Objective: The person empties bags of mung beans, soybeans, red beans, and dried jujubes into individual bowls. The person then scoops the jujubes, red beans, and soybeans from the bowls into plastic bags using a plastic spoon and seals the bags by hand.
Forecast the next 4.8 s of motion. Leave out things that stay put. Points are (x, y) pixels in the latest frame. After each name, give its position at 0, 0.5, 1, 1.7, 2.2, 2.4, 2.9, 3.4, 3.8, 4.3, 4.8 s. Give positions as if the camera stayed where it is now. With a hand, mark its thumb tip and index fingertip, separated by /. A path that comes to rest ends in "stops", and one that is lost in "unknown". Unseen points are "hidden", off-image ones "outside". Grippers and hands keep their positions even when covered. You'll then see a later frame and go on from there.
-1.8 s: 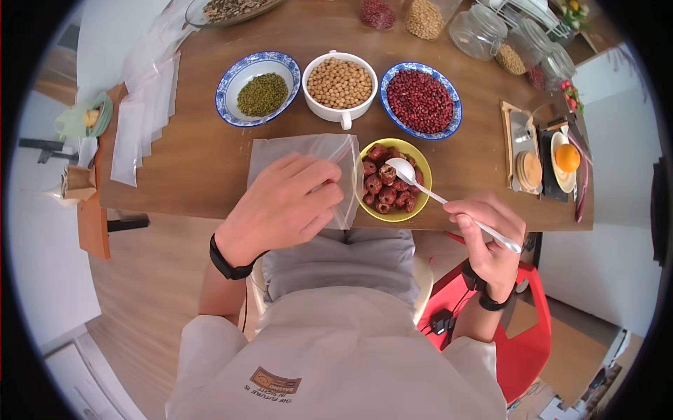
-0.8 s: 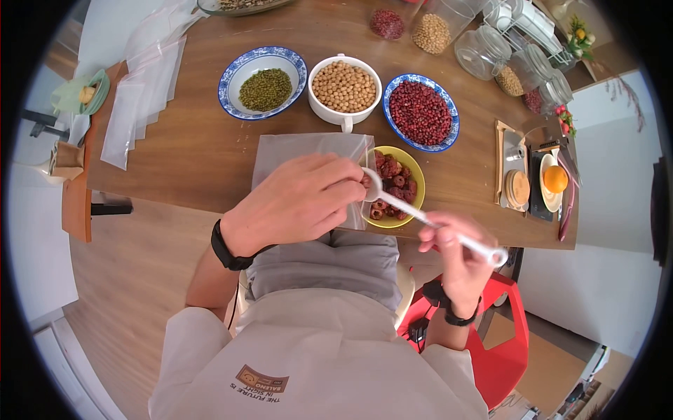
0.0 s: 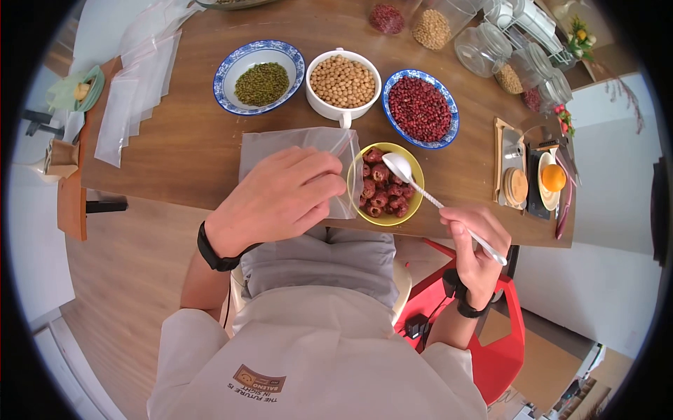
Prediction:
white plastic spoon: (436, 204) (425, 210) (443, 210) (445, 220) (430, 214) (423, 207) (444, 200) (424, 212) (437, 198) (403, 220) (425, 200)
clear zip plastic bag: (300, 170) (299, 171) (299, 172) (299, 173) (299, 173) (299, 173) (300, 170) (300, 170) (299, 171) (309, 169) (314, 170)
right hand: (449, 221)/(446, 212) (435, 228)/(430, 218) (449, 224)/(448, 217) (447, 235)/(450, 227) (436, 232)/(437, 221) (430, 224)/(428, 214) (455, 219)/(454, 210) (428, 227)/(428, 217) (450, 206)/(442, 196) (424, 232)/(418, 218) (433, 221)/(430, 209)

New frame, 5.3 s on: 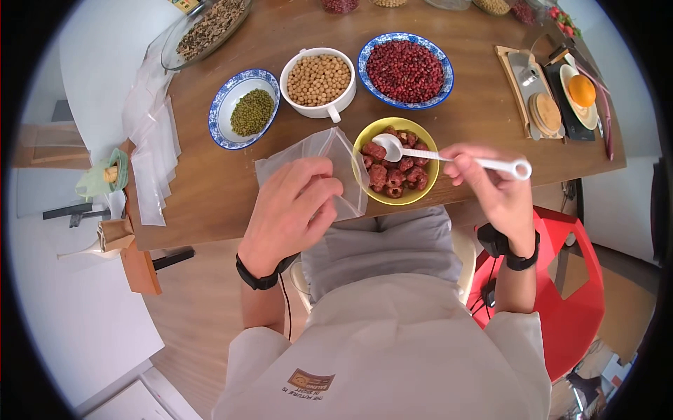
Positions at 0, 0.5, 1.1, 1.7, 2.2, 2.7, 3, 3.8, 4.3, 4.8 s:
white plastic spoon: (444, 157) (458, 143) (457, 179) (458, 195) (453, 193) (442, 195) (443, 189) (441, 188) (449, 166) (441, 169)
clear zip plastic bag: (313, 176) (315, 174) (314, 177) (312, 178) (308, 177) (302, 181) (299, 183) stops
left hand: (322, 196)/(334, 189) (325, 195)/(337, 187) (318, 199)/(326, 192) stops
right hand: (453, 163)/(442, 156) (483, 141)/(463, 138) (466, 197)/(461, 186) (459, 200)/(458, 195) (459, 204)/(455, 197) (453, 208)/(447, 201) (454, 199)/(447, 195) (450, 204)/(446, 196) (469, 175)/(461, 170) (456, 178)/(450, 173)

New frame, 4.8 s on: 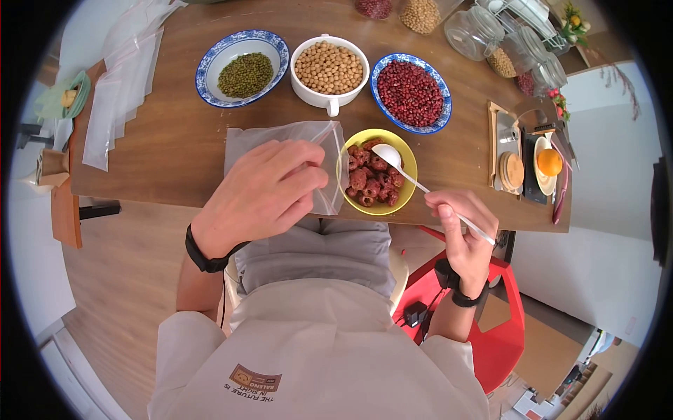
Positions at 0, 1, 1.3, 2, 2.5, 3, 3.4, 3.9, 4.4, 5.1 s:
white plastic spoon: (428, 192) (429, 191) (429, 191) (430, 190) (434, 189) (430, 183) (445, 179) (453, 183) (439, 169) (404, 185)
clear zip plastic bag: (285, 166) (284, 167) (284, 167) (283, 167) (280, 168) (279, 169) (283, 168) (312, 166) (311, 144) (304, 151)
left hand: (301, 188)/(315, 184) (304, 190)/(312, 183) (303, 189)/(312, 183) (299, 189)/(310, 184) (297, 190)/(309, 185) (299, 189)/(310, 185) (305, 186)/(314, 182) (321, 179)/(329, 178) (310, 171)/(326, 160) (300, 189)/(317, 174)
right hand: (440, 204)/(434, 198) (445, 205)/(436, 199) (443, 205)/(437, 199) (452, 205)/(440, 198) (450, 201)/(442, 196) (456, 190)/(442, 184) (468, 179)/(450, 174) (470, 185)/(450, 180) (462, 170)/(442, 168) (412, 209)/(409, 186)

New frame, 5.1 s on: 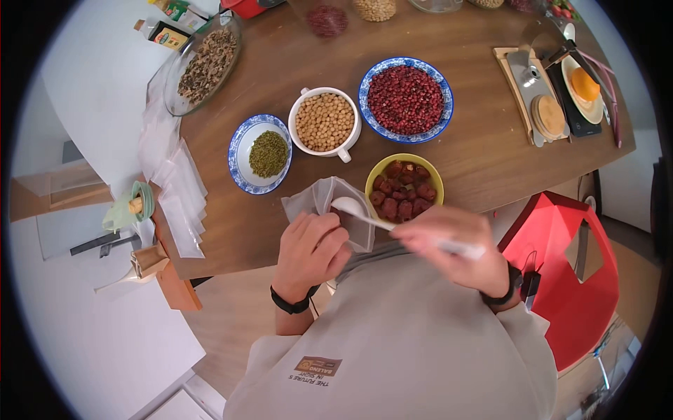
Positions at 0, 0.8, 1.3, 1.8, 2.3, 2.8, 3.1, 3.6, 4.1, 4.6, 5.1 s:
white plastic spoon: (400, 229) (474, 223) (448, 227) (453, 227) (441, 230) (444, 223) (451, 208) (456, 200) (435, 233) (435, 213) (423, 213)
clear zip plastic bag: (328, 215) (251, 252) (328, 220) (341, 216) (344, 212) (338, 214) (341, 214) stops
left hand: (339, 241)/(341, 232) (241, 275)/(241, 271) (339, 249)/(340, 243) (364, 260)/(345, 213) (335, 247)/(305, 191) (319, 246)/(294, 194) (325, 246)/(300, 194) (340, 251)/(305, 193) stops
right hand: (414, 244)/(402, 230) (489, 237)/(481, 231) (452, 244)/(451, 237) (454, 246)/(454, 238) (446, 255)/(443, 247) (455, 236)/(448, 232) (473, 213)/(460, 210) (491, 203)/(471, 201) (445, 252)/(439, 243) (449, 233)/(441, 224) (438, 231)/(430, 222)

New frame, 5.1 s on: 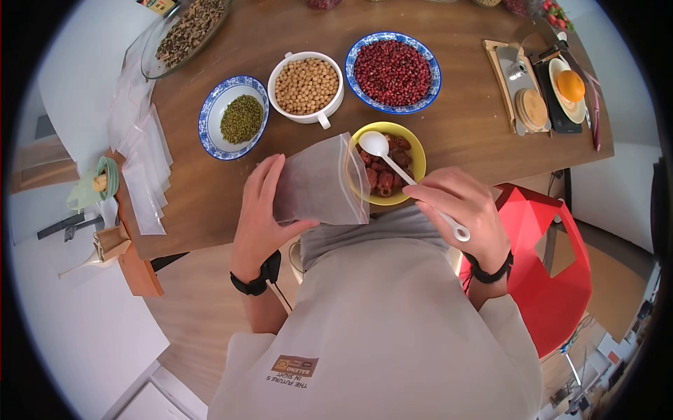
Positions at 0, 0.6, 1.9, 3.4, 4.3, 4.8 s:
white plastic spoon: (409, 181) (428, 181) (420, 175) (434, 179) (455, 155) (383, 217)
right hand: (424, 202)/(418, 189) (444, 198)/(435, 189) (431, 194)/(425, 183) (446, 197)/(440, 189) (474, 157)/(461, 151) (406, 236)/(394, 226)

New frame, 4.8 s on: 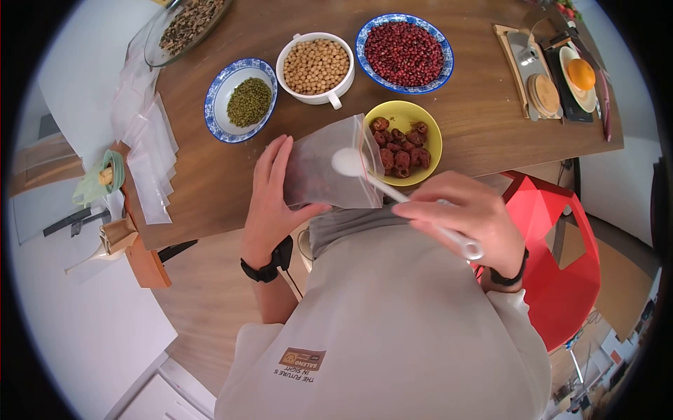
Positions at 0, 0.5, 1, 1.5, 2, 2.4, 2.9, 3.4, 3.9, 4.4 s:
white plastic spoon: (400, 197) (431, 144) (441, 129) (448, 122) (439, 121) (460, 141) (454, 173) (440, 155) (437, 149) (435, 148)
right hand: (423, 218)/(411, 206) (447, 159)/(437, 145) (463, 132)/(448, 130) (474, 120)/(457, 117) (462, 116)/(444, 114) (494, 140)/(473, 136) (463, 201)/(456, 189) (459, 173)/(450, 161) (451, 171)/(443, 155) (447, 167)/(438, 153)

